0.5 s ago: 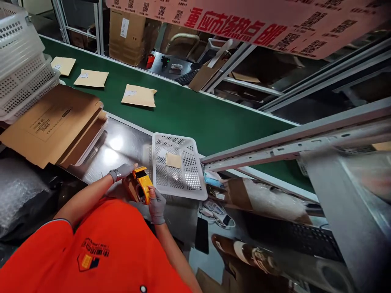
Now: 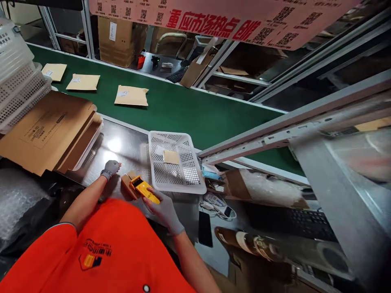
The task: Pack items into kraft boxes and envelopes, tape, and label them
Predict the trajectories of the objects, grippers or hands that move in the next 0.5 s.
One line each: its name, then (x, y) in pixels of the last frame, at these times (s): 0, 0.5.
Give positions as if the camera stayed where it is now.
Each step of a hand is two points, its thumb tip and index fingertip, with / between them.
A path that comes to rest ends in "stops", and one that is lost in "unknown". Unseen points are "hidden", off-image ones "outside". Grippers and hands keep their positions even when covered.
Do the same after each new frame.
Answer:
right hand: (143, 196)/(144, 188) (146, 203)/(146, 196)

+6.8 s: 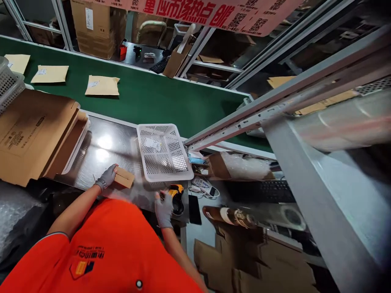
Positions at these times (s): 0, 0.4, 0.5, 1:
yellow tape dispenser: hidden (177, 195) (177, 198) (128, 176)

